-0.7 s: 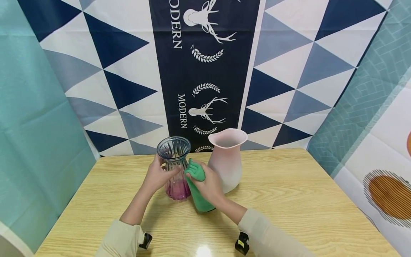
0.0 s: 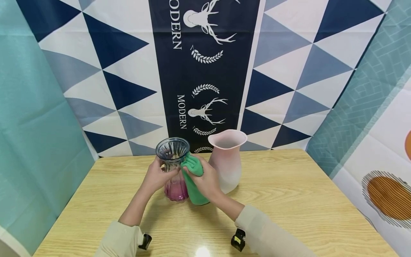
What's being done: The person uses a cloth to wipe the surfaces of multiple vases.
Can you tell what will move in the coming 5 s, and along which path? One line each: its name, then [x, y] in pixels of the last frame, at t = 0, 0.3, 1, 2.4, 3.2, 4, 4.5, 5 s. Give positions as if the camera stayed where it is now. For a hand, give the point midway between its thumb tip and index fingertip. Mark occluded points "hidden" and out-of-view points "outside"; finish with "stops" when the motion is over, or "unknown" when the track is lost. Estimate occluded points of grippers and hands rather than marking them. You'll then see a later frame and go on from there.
green cloth: [194, 181] [194, 183] [198, 192] [195, 183] [198, 193] [196, 183] [193, 181] [195, 186]
right hand: [194, 162] [193, 164] [195, 174] [192, 165] [195, 175] [195, 165] [192, 163] [193, 168]

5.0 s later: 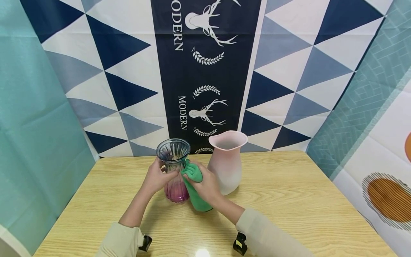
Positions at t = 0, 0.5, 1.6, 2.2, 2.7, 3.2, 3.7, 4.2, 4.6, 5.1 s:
green cloth: [195, 186] [199, 195] [194, 184] [198, 192] [197, 183] [193, 182] [194, 184] [197, 189] [195, 183] [195, 186]
right hand: [193, 169] [195, 178] [193, 166] [195, 174] [196, 166] [194, 164] [193, 168] [194, 173] [193, 165] [193, 168]

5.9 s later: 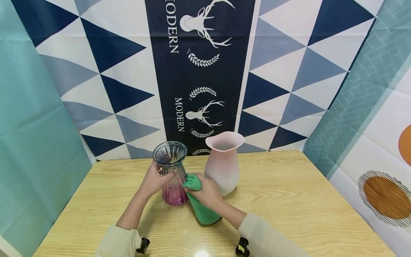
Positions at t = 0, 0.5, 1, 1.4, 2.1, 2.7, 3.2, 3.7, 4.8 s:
green cloth: [199, 200] [196, 189] [193, 183] [193, 185] [196, 194] [198, 197] [195, 185] [194, 184] [198, 197]
right hand: [193, 182] [192, 171] [190, 166] [190, 167] [192, 177] [193, 180] [192, 168] [190, 167] [194, 180]

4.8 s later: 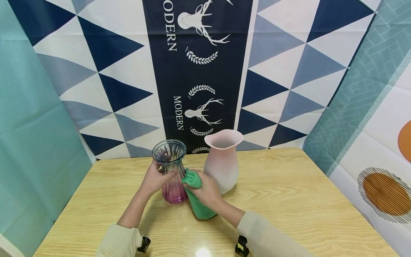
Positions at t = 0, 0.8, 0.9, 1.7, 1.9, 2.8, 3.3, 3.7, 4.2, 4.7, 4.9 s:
green cloth: [197, 195] [194, 184] [194, 183] [193, 184] [194, 186] [196, 191] [195, 184] [193, 181] [193, 183] [195, 189] [195, 192]
right hand: [193, 178] [192, 168] [191, 167] [190, 166] [190, 168] [192, 175] [192, 168] [190, 164] [189, 166] [191, 172] [192, 175]

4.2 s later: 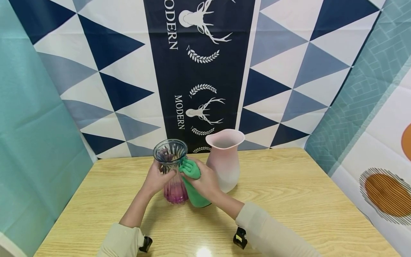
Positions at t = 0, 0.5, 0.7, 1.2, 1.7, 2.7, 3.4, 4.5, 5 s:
green cloth: [194, 183] [196, 189] [196, 191] [198, 194] [197, 190] [193, 184] [195, 192] [192, 181] [194, 188]
right hand: [190, 166] [192, 172] [193, 175] [194, 177] [194, 173] [190, 167] [192, 175] [190, 165] [192, 172]

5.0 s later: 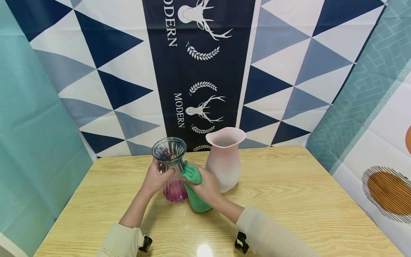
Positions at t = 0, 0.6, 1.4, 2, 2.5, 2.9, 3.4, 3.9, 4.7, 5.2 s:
green cloth: [195, 187] [197, 188] [192, 177] [193, 184] [195, 190] [194, 183] [192, 179] [192, 181] [196, 190] [196, 190]
right hand: [192, 171] [193, 171] [189, 161] [191, 168] [192, 173] [192, 166] [190, 161] [191, 165] [194, 174] [194, 173]

